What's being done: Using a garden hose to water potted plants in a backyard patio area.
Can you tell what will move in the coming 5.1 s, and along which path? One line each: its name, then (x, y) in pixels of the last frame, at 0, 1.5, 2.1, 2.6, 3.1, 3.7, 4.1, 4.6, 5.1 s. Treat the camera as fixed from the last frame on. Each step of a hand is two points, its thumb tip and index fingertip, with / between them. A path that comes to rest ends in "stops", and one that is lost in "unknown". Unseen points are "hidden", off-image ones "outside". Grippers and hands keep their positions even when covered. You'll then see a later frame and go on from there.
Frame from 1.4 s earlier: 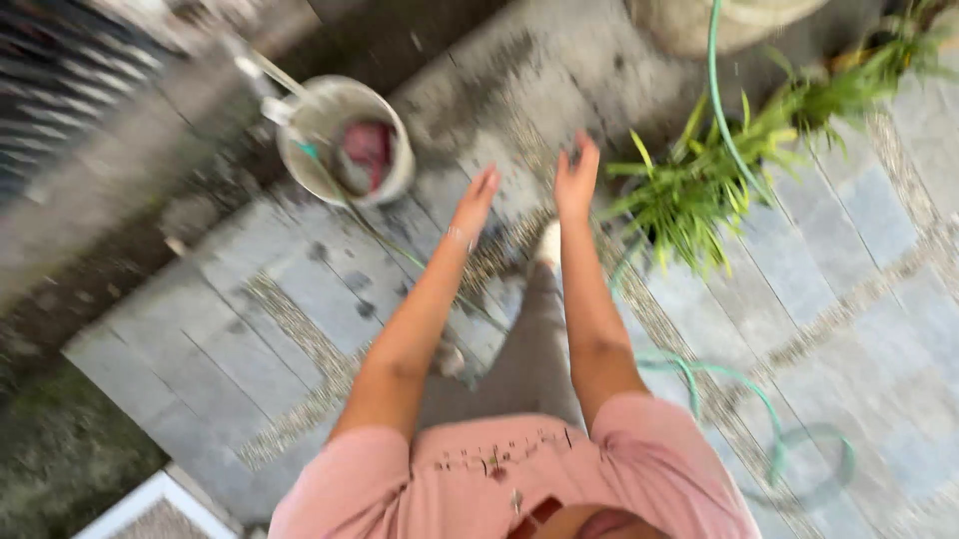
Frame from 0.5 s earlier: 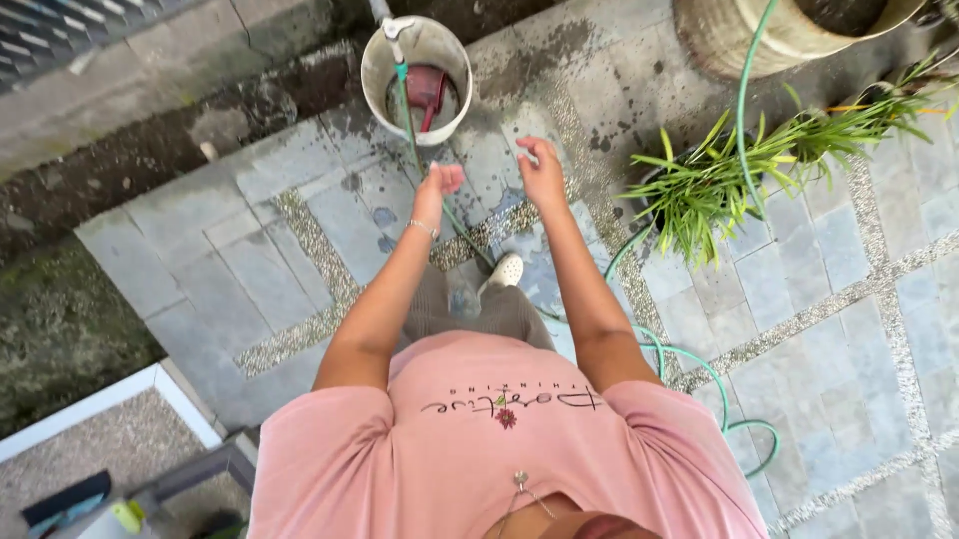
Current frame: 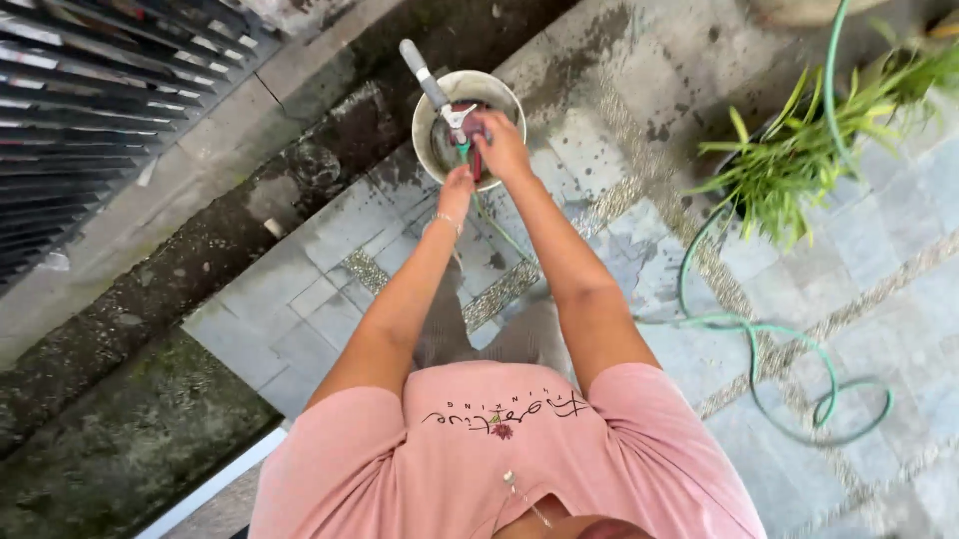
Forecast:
green garden hose: (719, 319) (612, 281) (601, 266) (584, 257) (596, 264) (597, 269) stops
left hand: (468, 172)/(470, 163) (470, 159)/(481, 143) (453, 108)/(478, 120) (454, 113)/(474, 127) stops
right hand: (477, 139)/(476, 119) (469, 163)/(479, 139) (469, 145)/(476, 134) (461, 148)/(466, 128) (457, 142)/(461, 133) (461, 143)/(468, 138) (461, 145)/(468, 137) (471, 149)/(477, 143) (457, 162)/(465, 161)

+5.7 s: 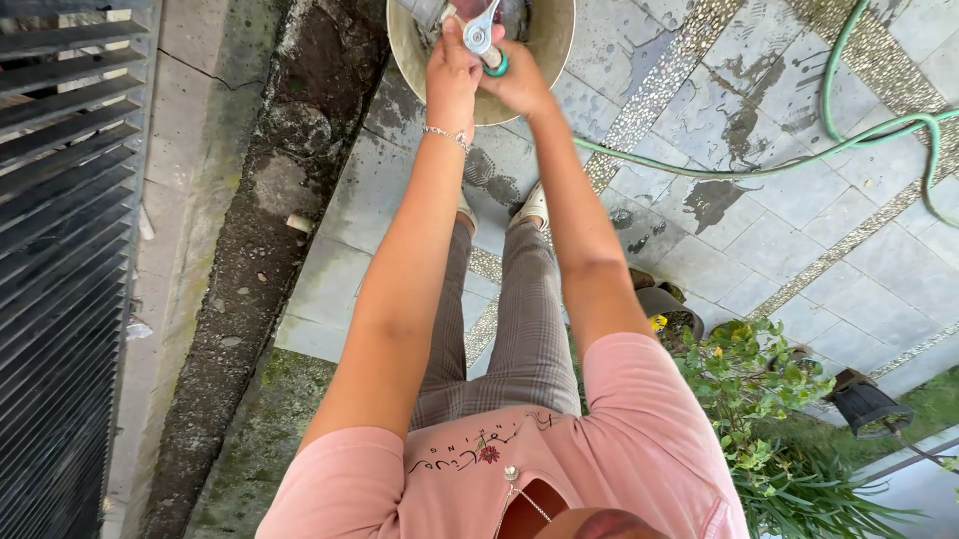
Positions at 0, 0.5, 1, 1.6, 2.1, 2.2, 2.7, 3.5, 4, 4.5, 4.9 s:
green garden hose: (719, 174) (714, 173) (716, 169) (717, 170) (723, 172) (726, 173) (723, 173) (719, 160) (732, 155) (818, 112) (818, 112)
left hand: (448, 26)/(481, 24) (447, 31)/(479, 33) (444, 27)/(472, 21) (442, 33)/(472, 26) (442, 30)/(472, 19) (443, 32)/(472, 20) (430, 45)/(469, 18) (442, 43)/(468, 29) (450, 49)/(459, 25) (521, 99)/(520, 67) (641, 149)/(651, 99)
right hand: (468, 82)/(471, 67) (470, 56)/(486, 47) (473, 82)/(475, 71) (463, 52)/(475, 49) (464, 62)/(459, 47) (467, 62)/(464, 49) (474, 78)/(488, 51) (503, 77)/(497, 36) (505, 55)/(510, 28) (601, 113)/(607, 102) (734, 217)/(743, 210)

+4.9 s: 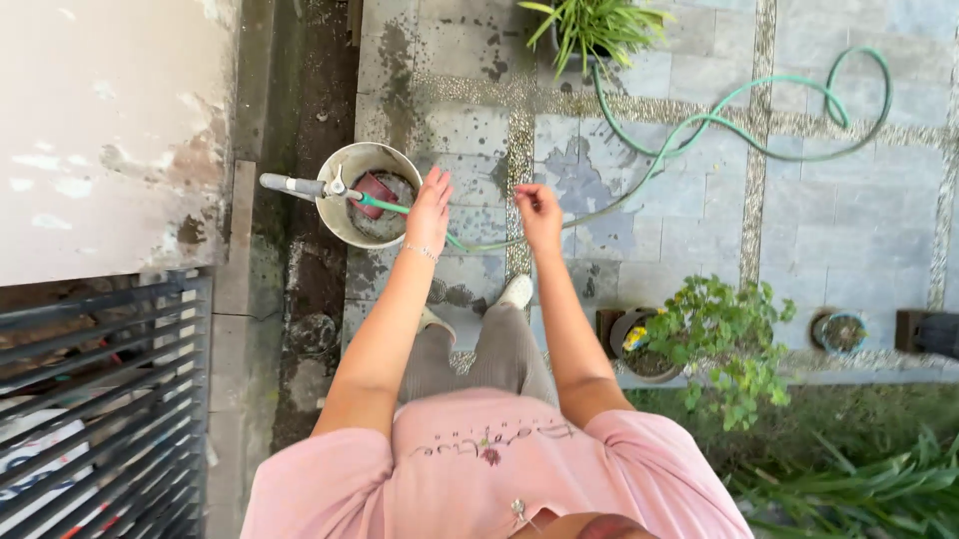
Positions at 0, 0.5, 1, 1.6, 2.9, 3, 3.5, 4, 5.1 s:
green garden hose: (667, 150) (667, 150) (667, 150) (667, 150) (667, 150) (667, 150) (667, 150) (667, 150) (785, 54)
left hand: (434, 185)/(437, 168) (560, 152)/(559, 133) (632, 144)/(625, 124) (696, 75)/(684, 59) (843, 23)/(834, 19) (849, 31)/(839, 27) (776, 82)/(762, 80) (681, 131)/(675, 120) (712, 113)/(695, 119)
right hand: (519, 195)/(519, 189) (674, 198)/(675, 187) (724, 190)/(726, 177) (788, 145)/(790, 132) (897, 110)/(901, 101) (900, 110)/(904, 101) (831, 106)/(827, 102) (698, 129)/(695, 128) (792, 44)/(785, 45)

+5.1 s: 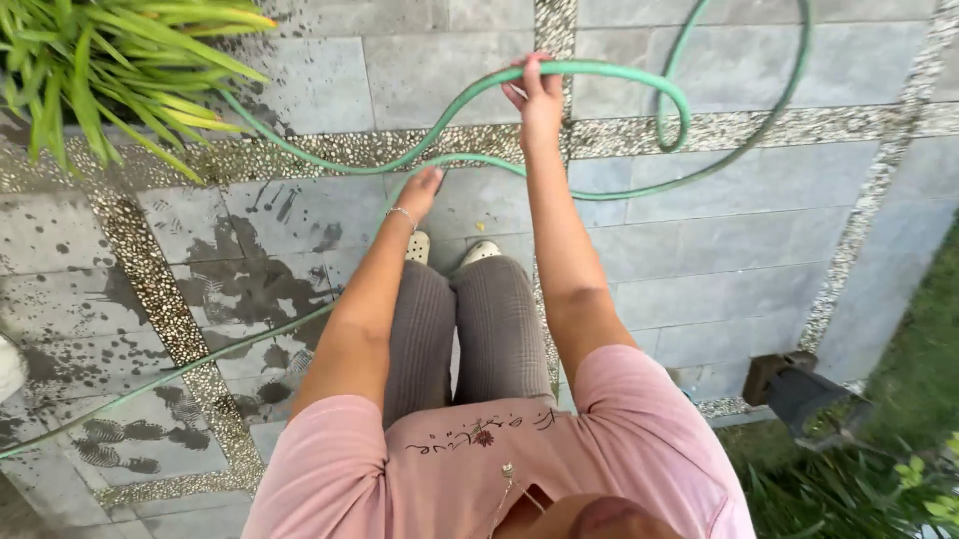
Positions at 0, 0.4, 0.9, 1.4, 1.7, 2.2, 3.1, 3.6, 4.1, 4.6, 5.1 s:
green garden hose: (539, 69) (613, 118) (576, 110) (609, 39) outside outside outside outside outside outside outside
left hand: (441, 171)/(434, 165) (501, 88)/(534, 97) outside outside outside outside unknown
right hand: (532, 61)/(527, 58) (716, 128)/(702, 107) (657, 161)/(644, 167) (657, 104)/(633, 107) (701, 38)/(683, 27) outside unknown

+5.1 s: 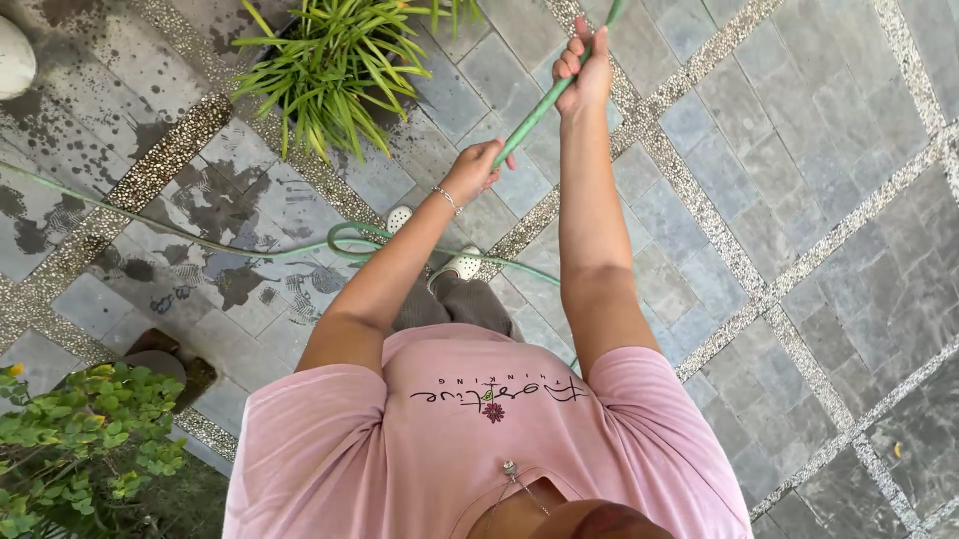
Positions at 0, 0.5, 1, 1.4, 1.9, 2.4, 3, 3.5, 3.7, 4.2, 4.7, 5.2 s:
green garden hose: (532, 120) (513, 120) (413, 65) (390, 126) (385, 122) (392, 103) (375, 137) (390, 112) (414, 106) (468, 83) (453, 56) (446, 86)
left hand: (500, 139)/(510, 168) outside (411, 61)/(432, 86) (390, 155)/(400, 177) (310, 31)/(350, 40) (356, 50)/(363, 52) (355, 95)/(369, 100) (398, 160)/(406, 155) (429, 164)/(431, 160) (411, 78)/(430, 75) outside (438, 63)/(428, 51)
right hand: (605, 26)/(574, 22) (521, 122)/(491, 113) (476, 74)/(443, 76) outside/(352, 21) (372, 88)/(363, 90) (407, 124)/(391, 122) (393, 45)/(385, 67) outside/(349, 13) outside/(361, 4) outside/(402, 11) (446, 25)/(428, 32) outside/(362, 4)

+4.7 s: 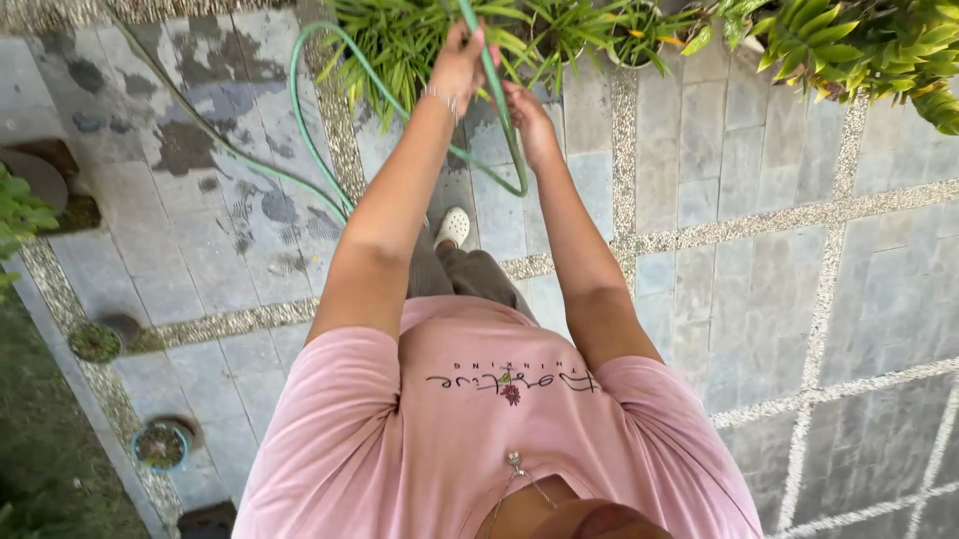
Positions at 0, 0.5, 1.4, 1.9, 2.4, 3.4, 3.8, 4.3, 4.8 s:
green garden hose: (506, 120) (485, 135) (466, 149) (493, 175) (527, 184) (611, 119) (514, 98) (550, 97) (591, 95)
left hand: (482, 32)/(487, 30) (492, 113)/(489, 97) (444, 104)/(448, 106) (448, 103)/(461, 104) (498, 119)/(507, 118) (610, 77)/(617, 70) (637, 25)/(642, 15) outside outside
right hand: (516, 95)/(499, 87) (466, 19)/(460, 26) (454, 65)/(448, 58) (486, 62)/(475, 55) (543, 79)/(534, 70) outside outside unknown

